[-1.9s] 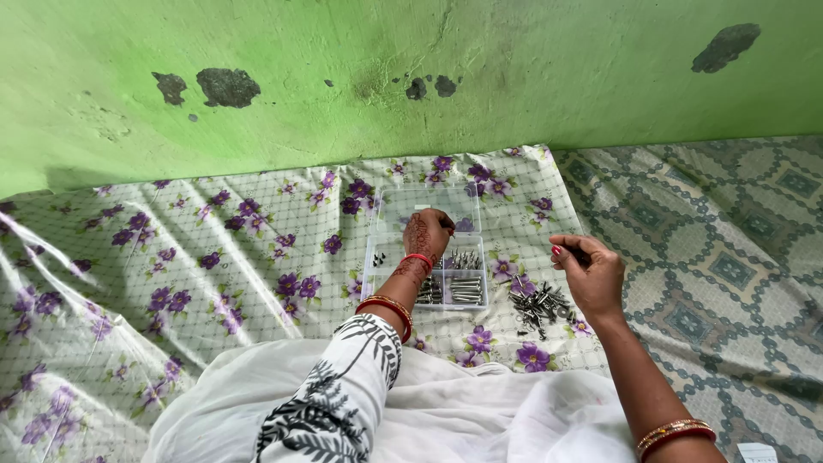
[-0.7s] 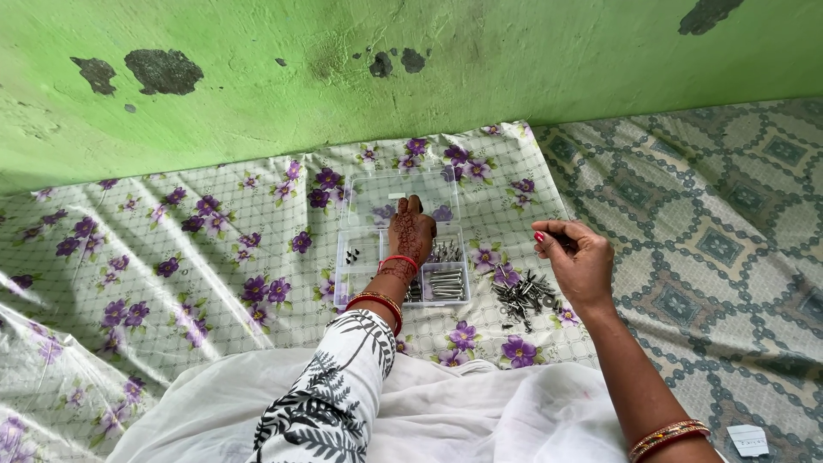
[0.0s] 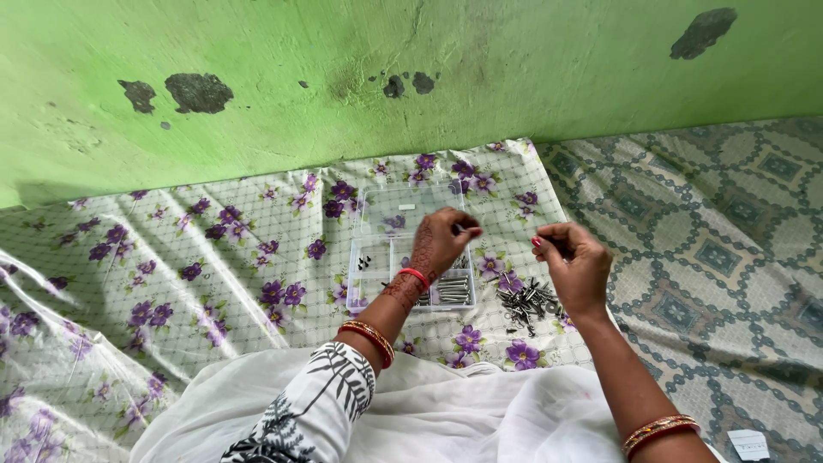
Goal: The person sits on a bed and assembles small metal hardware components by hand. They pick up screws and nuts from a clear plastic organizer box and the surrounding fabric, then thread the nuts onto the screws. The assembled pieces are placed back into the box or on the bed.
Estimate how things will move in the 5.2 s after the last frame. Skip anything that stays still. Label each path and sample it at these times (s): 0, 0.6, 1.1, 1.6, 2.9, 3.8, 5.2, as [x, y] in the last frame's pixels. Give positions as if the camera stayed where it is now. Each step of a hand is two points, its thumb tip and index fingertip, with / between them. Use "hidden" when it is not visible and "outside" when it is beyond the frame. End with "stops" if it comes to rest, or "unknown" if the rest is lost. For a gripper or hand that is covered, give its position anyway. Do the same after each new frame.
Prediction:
long silver screw: [540, 238] [506, 209] [419, 214] [414, 220] [459, 215] [523, 229] hidden
small metal nut: hidden [502, 205] [417, 211] [416, 219] hidden hidden hidden
left hand: [482, 230]/[478, 229] [496, 208]/[495, 202] [409, 213]/[412, 202] [408, 230]/[409, 218] [385, 265]/[385, 265] [389, 268]/[390, 278] [421, 245]/[426, 242]
right hand: [541, 236]/[541, 230] [508, 211]/[507, 201] [421, 215]/[421, 206] [418, 223]/[419, 217] [449, 223]/[450, 211] [515, 237]/[517, 230] [425, 239]/[418, 233]

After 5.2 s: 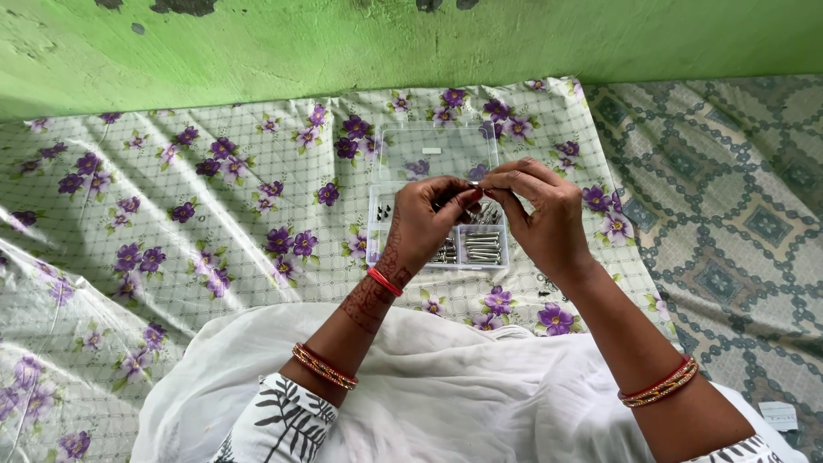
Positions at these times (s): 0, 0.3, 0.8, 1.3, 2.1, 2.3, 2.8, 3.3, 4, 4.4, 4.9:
long silver screw: [477, 185] [481, 181] [483, 181] [481, 179] [513, 176] [540, 167] [552, 161] [588, 196] hidden hidden hidden
left hand: [474, 194]/[478, 190] [467, 186]/[472, 179] [468, 189]/[466, 180] [466, 191]/[469, 179] [434, 191]/[431, 188] [418, 207]/[422, 205] [420, 212]/[423, 209] [421, 222]/[423, 224] [472, 201]/[469, 195] [480, 205]/[477, 198] [484, 197]/[481, 184]
right hand: [490, 188]/[484, 180] [488, 184]/[484, 173] [486, 188]/[485, 180] [485, 186]/[486, 176] [500, 185]/[503, 160] [528, 176]/[529, 160] [540, 170]/[542, 160] [578, 208]/[576, 197] [543, 249]/[541, 241] [541, 247]/[539, 245] [502, 183]/[500, 175]

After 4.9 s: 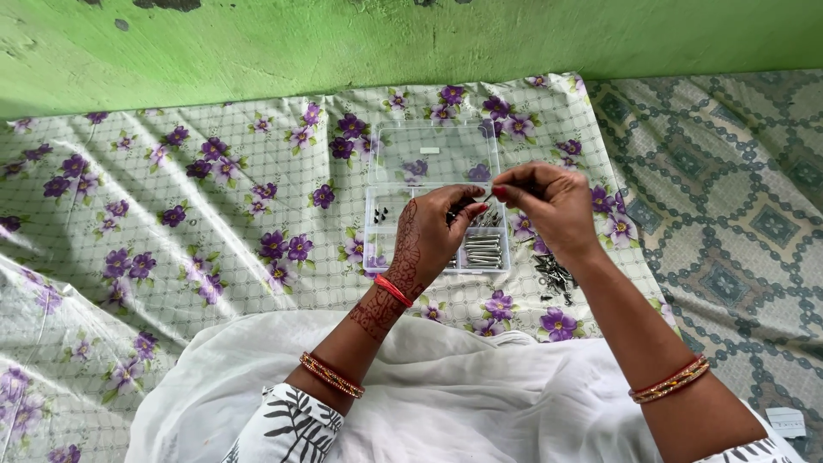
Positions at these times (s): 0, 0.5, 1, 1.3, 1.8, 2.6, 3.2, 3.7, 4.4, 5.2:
long silver screw: [490, 195] [481, 199] [480, 200] [478, 202] [480, 205] [476, 200] [477, 201] [498, 189] [590, 243] [615, 242]
left hand: [483, 205]/[480, 191] [471, 205]/[465, 199] [466, 205]/[466, 197] [466, 206]/[465, 200] [464, 211]/[469, 201] [462, 206]/[463, 197] [470, 208]/[467, 199] [464, 203]/[465, 198] [432, 196]/[434, 195] [426, 209]/[419, 217]
right hand: [501, 190]/[500, 182] [493, 198]/[487, 188] [486, 209]/[480, 198] [483, 209]/[482, 202] [482, 211]/[480, 201] [481, 204]/[480, 196] [482, 205]/[481, 195] [495, 198]/[493, 184] [577, 257]/[571, 241] [601, 251]/[598, 233]

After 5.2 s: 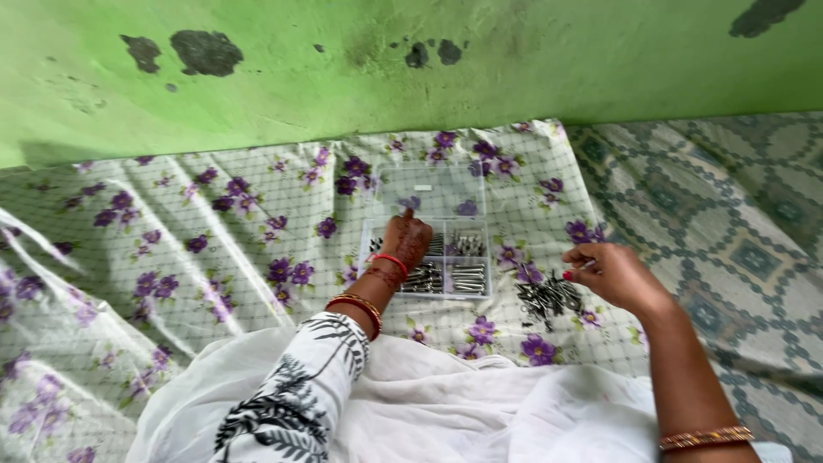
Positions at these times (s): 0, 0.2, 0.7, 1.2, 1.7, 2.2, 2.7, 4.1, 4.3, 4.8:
left hand: [415, 240]/[409, 246] [440, 224]/[442, 233] [484, 291]/[483, 286] [445, 242]/[447, 233] [440, 230]/[441, 214] [435, 226]/[439, 220] [439, 224]/[439, 215] [436, 228]/[434, 217] [436, 226]/[434, 217] [430, 229]/[432, 217]
right hand: [569, 276]/[568, 260] [573, 290]/[564, 280] [552, 286]/[552, 286] [553, 261]/[551, 256] [461, 219]/[458, 204] [445, 220]/[442, 211] stops

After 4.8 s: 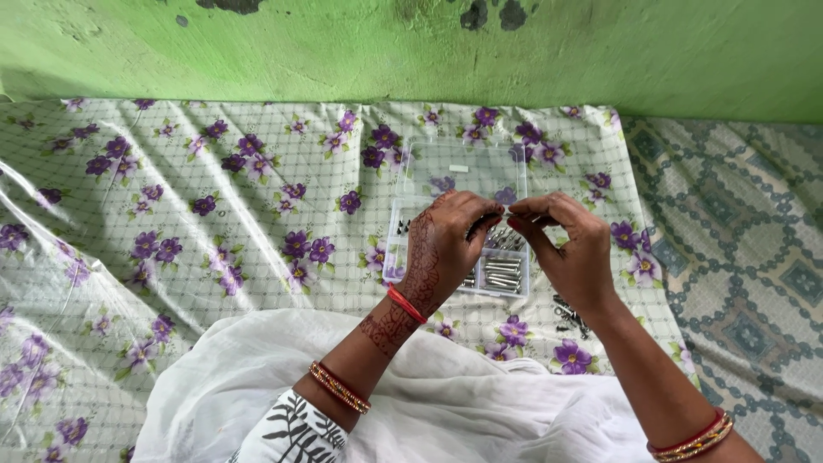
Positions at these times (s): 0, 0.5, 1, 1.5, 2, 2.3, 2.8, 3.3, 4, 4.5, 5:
long silver screw: [511, 212] [509, 214] [580, 186] [609, 175] [619, 187] hidden hidden hidden hidden hidden hidden
left hand: [490, 222]/[494, 209] [488, 222]/[496, 210] [456, 217]/[457, 214] [459, 210]/[458, 223] [460, 219]/[461, 219] [486, 239]/[482, 232] [494, 256]/[490, 251] [473, 242]/[469, 238] [483, 233]/[481, 218] [451, 250]/[442, 232] [469, 264]/[443, 231]
right hand: [512, 221]/[513, 209] [511, 221]/[511, 210] [575, 188]/[577, 176] [603, 178]/[601, 170] [614, 193]/[613, 183] [604, 293]/[596, 290] [602, 291]/[607, 273] [573, 290]/[574, 286] [535, 225]/[528, 216] [527, 220]/[522, 211] [526, 222]/[521, 213]

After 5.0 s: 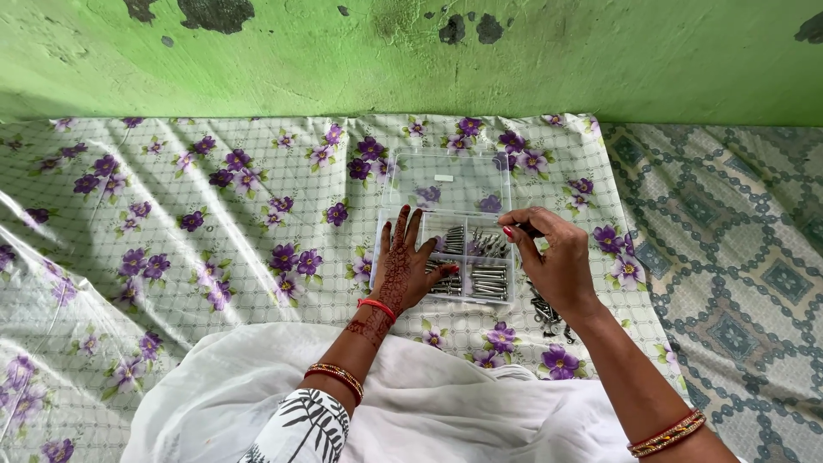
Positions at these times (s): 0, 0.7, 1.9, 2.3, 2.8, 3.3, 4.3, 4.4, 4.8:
long silver screw: [512, 225] [485, 239] [500, 195] [499, 198] [505, 205] [490, 213] [615, 189] [620, 189] [600, 202]
small metal nut: hidden hidden [495, 190] [496, 200] [500, 205] [484, 209] hidden hidden hidden
left hand: [457, 271]/[432, 240] [476, 242]/[478, 230] [476, 198]/[485, 178] [478, 204]/[484, 190] [495, 215]/[487, 202] [472, 218]/[471, 203] [421, 222]/[424, 221] stops
right hand: [507, 230]/[503, 221] [489, 244]/[487, 232] [511, 203]/[513, 188] [507, 203]/[506, 195] [510, 208]/[513, 198] [493, 218]/[494, 205] [600, 199]/[603, 180] [608, 197]/[611, 176] [590, 211]/[590, 196]

